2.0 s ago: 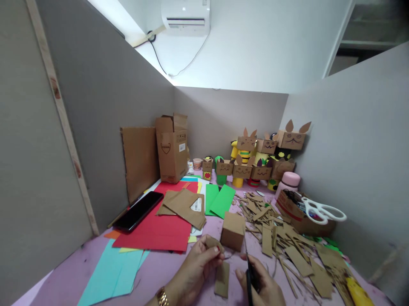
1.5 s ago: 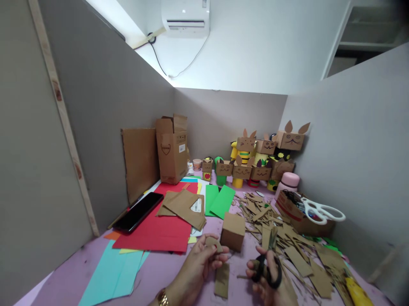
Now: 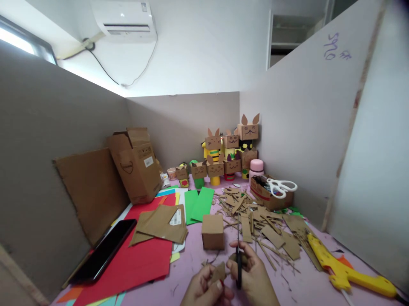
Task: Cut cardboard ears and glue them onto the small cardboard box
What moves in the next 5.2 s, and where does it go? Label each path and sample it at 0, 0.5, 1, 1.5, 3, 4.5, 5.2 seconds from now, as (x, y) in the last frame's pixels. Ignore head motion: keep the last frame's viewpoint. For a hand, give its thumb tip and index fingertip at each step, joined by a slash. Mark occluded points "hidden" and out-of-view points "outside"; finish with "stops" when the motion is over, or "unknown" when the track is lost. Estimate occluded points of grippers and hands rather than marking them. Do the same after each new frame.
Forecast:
black-handled scissors: (239, 259) (237, 259) (236, 261) (240, 254) hidden (246, 246) (246, 246)
ear-shaped cardboard piece: (219, 274) (223, 275) (225, 279) (202, 250) (218, 225) (219, 232) (208, 251)
left hand: (224, 280)/(221, 282) (214, 266)/(221, 282) (225, 281)/(219, 289) (203, 251)/(199, 259) (212, 234)/(212, 217) (214, 234)/(217, 231) (214, 252)/(213, 244)
right hand: (225, 262)/(230, 246) (225, 262)/(230, 245) (224, 262)/(229, 246) (236, 259)/(236, 239) (221, 224)/(217, 225) (220, 231)/(222, 245) (215, 243)/(215, 261)

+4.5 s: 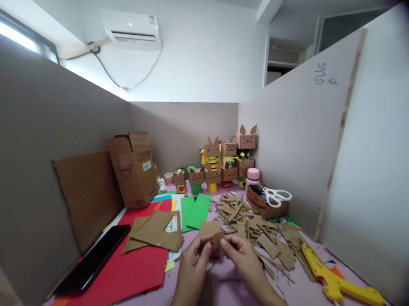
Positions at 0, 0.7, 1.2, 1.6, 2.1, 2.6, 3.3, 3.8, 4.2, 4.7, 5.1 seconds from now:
black-handled scissors: (258, 260) (258, 260) (258, 260) (258, 260) (258, 260) (244, 259) (250, 233) (224, 253) (222, 269) (227, 259) (229, 259)
ear-shaped cardboard piece: (218, 240) (207, 259) (194, 254) (207, 268) (212, 263) (199, 258) (197, 255) (192, 254) (192, 253) (210, 269) (213, 267)
left hand: (213, 241)/(216, 239) (213, 260)/(212, 253) (192, 246)/(194, 244) (205, 255)/(210, 261) (195, 251)/(202, 263) (203, 255)/(202, 262) (201, 253)/(200, 258) (196, 250)/(195, 255) (198, 250)/(195, 254) (218, 267)/(216, 278) (196, 252)/(200, 267)
right hand: (220, 239)/(221, 253) (214, 251)/(214, 270) (247, 243)/(247, 244) (219, 261)/(219, 275) (216, 261)/(214, 282) (248, 256)/(243, 242) (246, 235)/(250, 222) (227, 265)/(219, 253) (219, 287)/(210, 262) (215, 272)/(219, 254) (215, 273)/(221, 253)

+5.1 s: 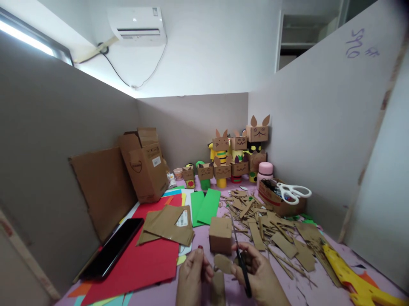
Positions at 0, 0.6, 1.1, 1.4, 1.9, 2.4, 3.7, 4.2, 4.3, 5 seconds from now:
black-handled scissors: (242, 262) (241, 262) (242, 260) (243, 261) (222, 276) stops
ear-shaped cardboard piece: (223, 263) (224, 262) (226, 269) (218, 262) (199, 247) (200, 247) stops
left hand: (206, 248)/(210, 262) (211, 252)/(216, 264) (230, 268)/(227, 278) (222, 260)/(221, 268) (203, 246)/(201, 247) (206, 247)/(204, 249) stops
right hand: (226, 269)/(232, 250) (226, 266)/(233, 250) (228, 269)/(233, 247) (228, 265)/(233, 250) (218, 297)/(216, 280) (220, 296)/(215, 276) (222, 294)/(215, 271) (225, 298)/(215, 272) unknown

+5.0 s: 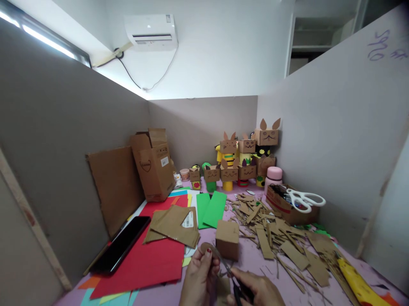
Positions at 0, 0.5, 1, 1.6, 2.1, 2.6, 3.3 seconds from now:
left hand: (216, 251)/(212, 251) (218, 252)/(214, 252) (217, 253)/(214, 253) (221, 257)/(219, 261) (219, 252)/(216, 255) (222, 255)/(218, 258) (220, 254)/(215, 255)

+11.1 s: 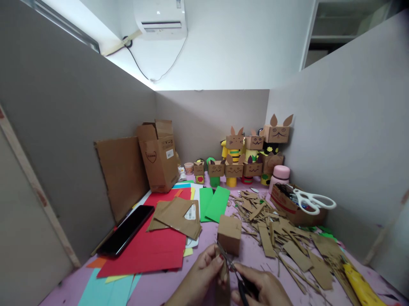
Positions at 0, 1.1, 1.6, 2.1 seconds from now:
black-handled scissors: (238, 275) (237, 275) (245, 266) (249, 264)
ear-shaped cardboard piece: (221, 256) (220, 256) (223, 257) (236, 267)
left hand: (224, 257)/(224, 265) (225, 254)/(222, 267) (228, 257)/(227, 270) (231, 263)/(234, 254)
right hand: (232, 296)/(222, 278) (232, 293)/(224, 273) (233, 277)/(230, 253) (240, 276)/(235, 254)

